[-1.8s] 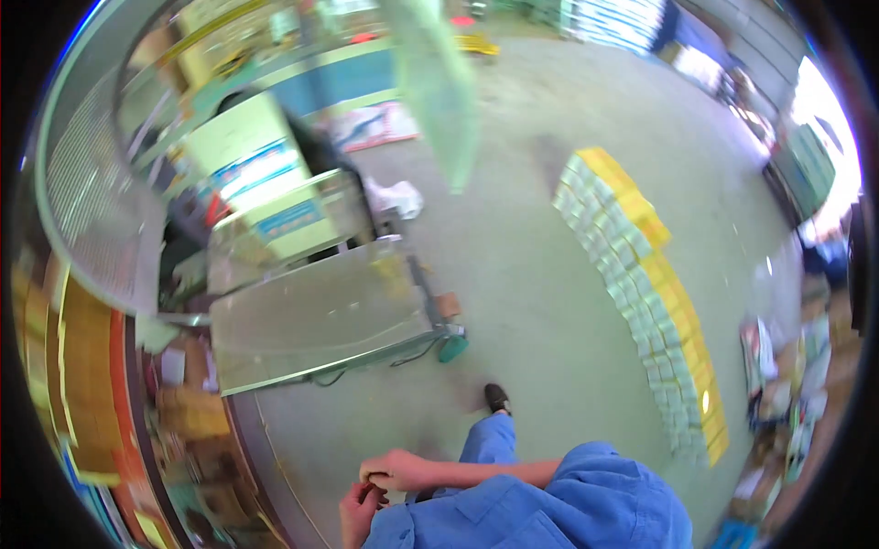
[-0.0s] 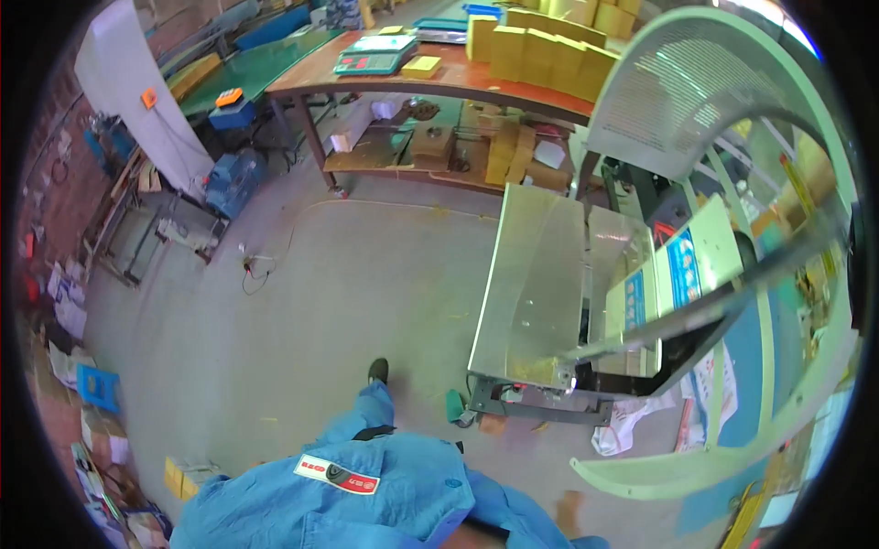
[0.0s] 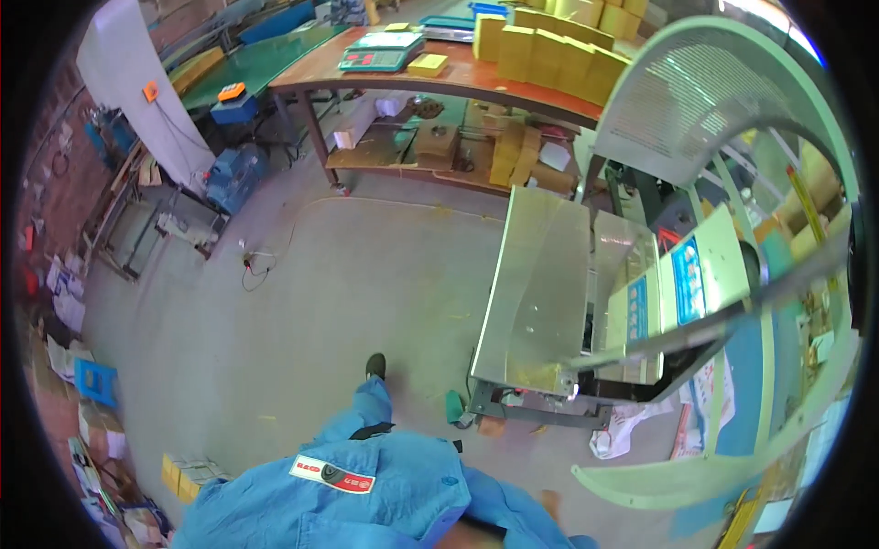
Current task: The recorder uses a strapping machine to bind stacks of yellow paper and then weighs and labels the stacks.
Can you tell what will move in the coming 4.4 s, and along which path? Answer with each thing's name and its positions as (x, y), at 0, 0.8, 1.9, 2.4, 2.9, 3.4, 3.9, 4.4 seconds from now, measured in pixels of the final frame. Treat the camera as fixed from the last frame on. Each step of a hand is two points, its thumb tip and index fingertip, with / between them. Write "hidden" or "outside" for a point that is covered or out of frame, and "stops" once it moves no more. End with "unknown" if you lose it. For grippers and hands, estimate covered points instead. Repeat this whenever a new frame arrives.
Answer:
white paper sheet: hidden hidden (416, 53) (407, 51) (412, 52) (449, 52) (440, 61) (447, 74)
left hand: (292, 452)/(288, 452) (329, 204)/(332, 208) (411, 67)/(415, 53) (408, 64)/(406, 48) (410, 62)/(403, 47) (411, 53)/(402, 48) (399, 49)/(396, 52) (385, 41)/(384, 44)
right hand: (609, 475)/(625, 471) (430, 276)/(428, 279) (435, 61)/(431, 66) (417, 49)/(420, 55) (419, 51)/(424, 56) (457, 52)/(457, 53) (449, 62)/(448, 62) (456, 76)/(455, 77)

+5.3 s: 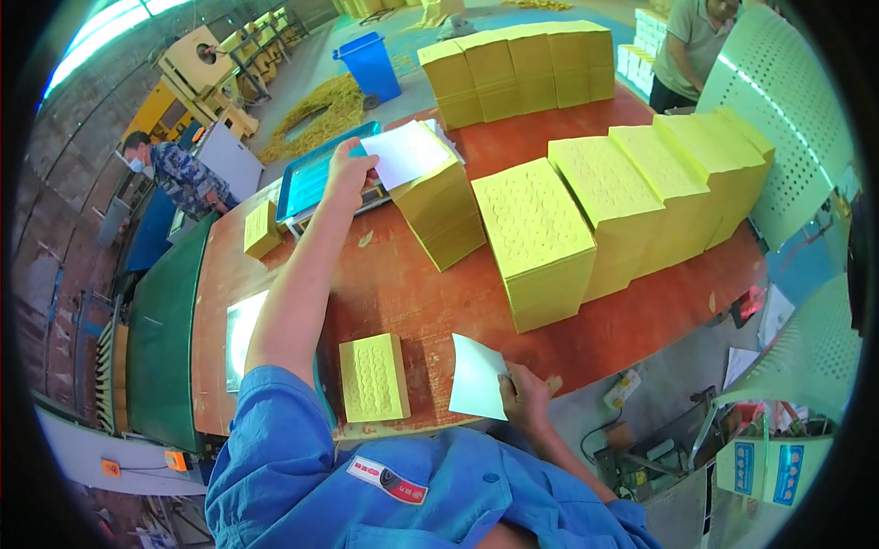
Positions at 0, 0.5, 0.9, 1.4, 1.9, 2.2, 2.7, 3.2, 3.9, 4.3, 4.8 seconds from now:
tall stack of yellow paper: (437, 206) (437, 206) (437, 206) (437, 208) (428, 241) (446, 325) (458, 412) (525, 471) (663, 545) (653, 545) outside
white paper sheet: (477, 377) (472, 382) (473, 384) (453, 348) (447, 323) (466, 396) (481, 467) (518, 528) outside outside hidden
white paper sheet: (407, 154) (403, 155) (405, 158) (425, 156) (423, 197) (436, 286) (461, 392) (463, 393) (639, 523) (634, 525) hidden
left hand: (379, 157)/(364, 142) (379, 164)/(362, 144) (379, 167)/(361, 147) (426, 137)/(418, 141) (436, 179)/(433, 171) (454, 242)/(451, 221) (478, 365)/(504, 321) (500, 408)/(524, 396) (665, 513)/(664, 516) (663, 511)/(661, 510) (656, 530)/(656, 524)
right hand: (503, 379)/(503, 365) (498, 383)/(497, 371) (500, 386)/(497, 372) (474, 327)/(470, 322) (472, 304)/(473, 300) (489, 379)/(488, 369) (502, 444)/(489, 444) (541, 533)/(542, 517) outside outside outside

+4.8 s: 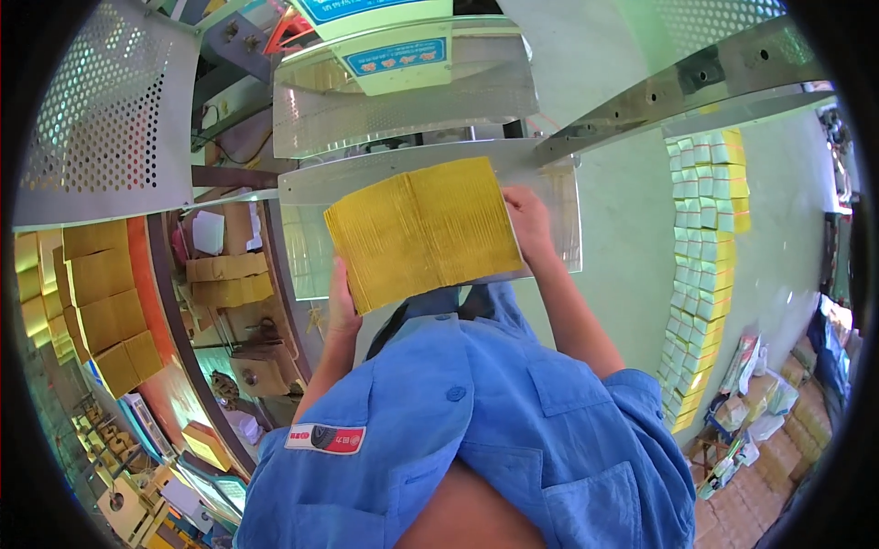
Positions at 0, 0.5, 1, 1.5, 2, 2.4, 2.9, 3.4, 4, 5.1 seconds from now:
tall stack of yellow paper: (423, 233) (418, 232) (433, 229) (448, 178) (485, 156) (485, 157) (499, 158) (487, 162) (460, 212) (469, 214)
left hand: (337, 258)/(357, 240) (322, 253)/(350, 237) (335, 240)/(364, 229) (371, 212)/(373, 188) (426, 193)/(416, 161) (413, 186)/(412, 156) (409, 192)/(406, 162) (407, 188)/(409, 163) (372, 203)/(391, 205) (380, 221)/(394, 201)
right hand: (503, 202)/(497, 189) (510, 207)/(494, 197) (521, 201)/(502, 194) (524, 188)/(516, 166) (575, 182)/(571, 173) (483, 165)/(477, 113) (411, 177)/(397, 121) (594, 206)/(603, 177) (532, 190)/(539, 191) (557, 193)/(541, 177)

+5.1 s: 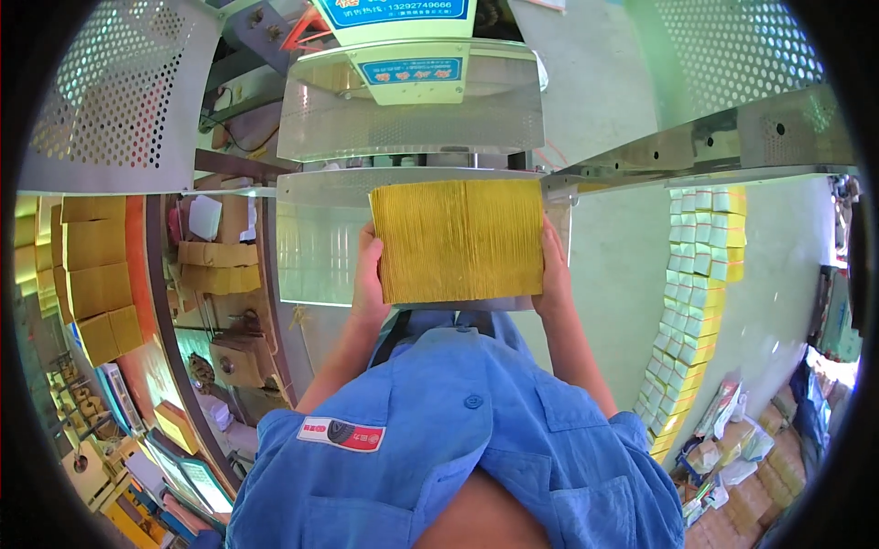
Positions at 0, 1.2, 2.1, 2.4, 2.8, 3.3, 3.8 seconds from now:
tall stack of yellow paper: (459, 240) (463, 157) (457, 165) (427, 221) (429, 235) (425, 233) (396, 225)
left hand: (369, 239)/(386, 220) (401, 159)/(409, 141) (397, 162)/(413, 152) (349, 228)/(368, 216) (353, 238)/(356, 230) (345, 243)/(369, 227) (358, 268)/(361, 249)
right hand: (548, 231)/(534, 213) (531, 157)/(530, 148) (515, 165)/(509, 150) (504, 214)/(490, 200) (514, 230)/(508, 231) (519, 222)/(505, 196) (502, 224)/(498, 203)

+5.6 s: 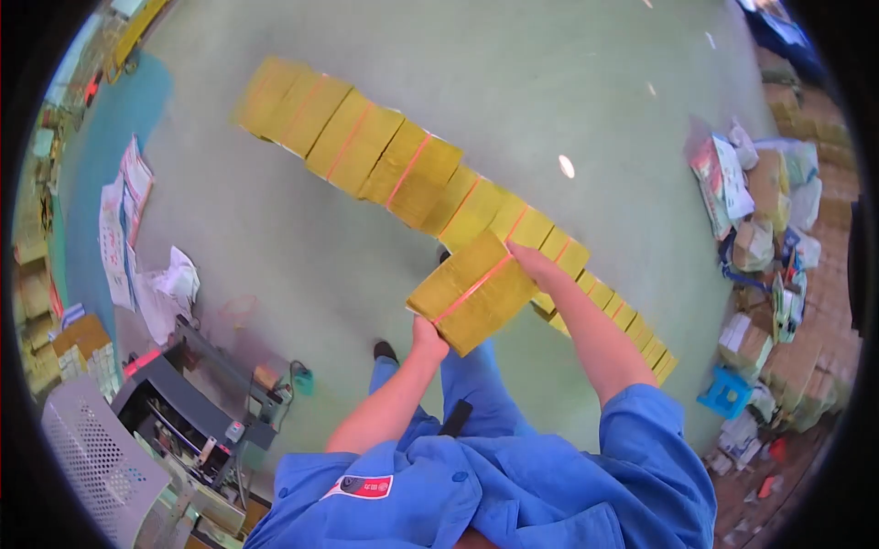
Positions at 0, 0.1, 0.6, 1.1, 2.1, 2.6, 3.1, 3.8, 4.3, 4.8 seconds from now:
tall stack of yellow paper: (472, 291) (477, 260) (479, 225) (481, 224) hidden hidden hidden hidden hidden hidden
left hand: (425, 299)/(443, 292) (431, 273)/(448, 265) (436, 242)/(452, 240) (371, 429)/(370, 430) outside/(411, 548) outside outside outside outside outside
right hand: (508, 247)/(504, 259) (503, 212)/(503, 224) (492, 176)/(489, 185) (516, 233)/(519, 230) (302, 486)/(304, 483) outside outside outside outside outside

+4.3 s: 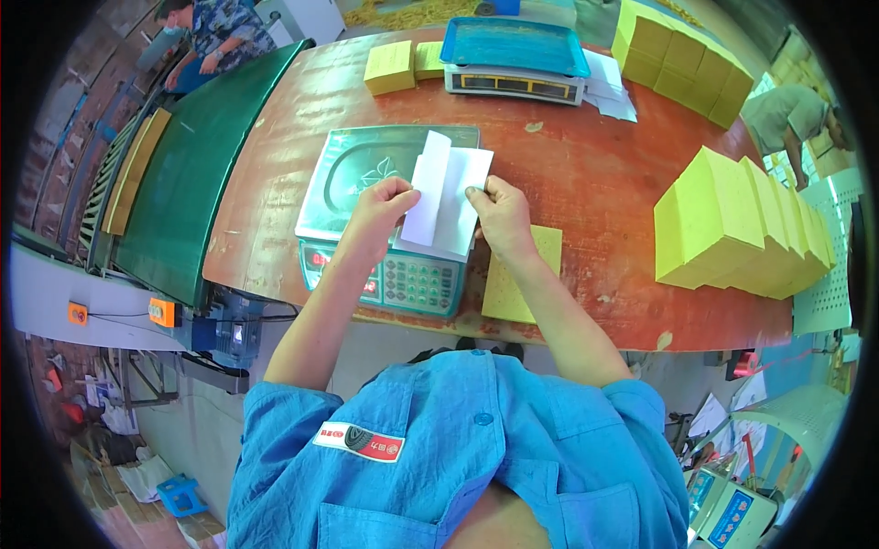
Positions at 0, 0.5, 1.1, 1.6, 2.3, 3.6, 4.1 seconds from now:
tall stack of yellow paper: (703, 220) (703, 220) (703, 220) (703, 220) (703, 220) (647, 314) (630, 519)
white paper sheet: (427, 188) (346, 171) (740, 161) (711, 183) (707, 182) (680, 276) (659, 501)
white paper sheet: (461, 199) (452, 179) (633, 314) (636, 322) (644, 335) (648, 413) outside
left hand: (417, 196)/(417, 202) (303, 191)/(309, 174) (716, 155)/(712, 152) (701, 180)/(695, 160) (702, 129)/(696, 110) (696, 288)/(698, 280) (670, 508)/(671, 507)
right hand: (467, 191)/(469, 202) (482, 183)/(487, 190) (648, 314)/(656, 301) (647, 317)/(652, 312) (658, 326)/(658, 324) (659, 417)/(661, 399) outside

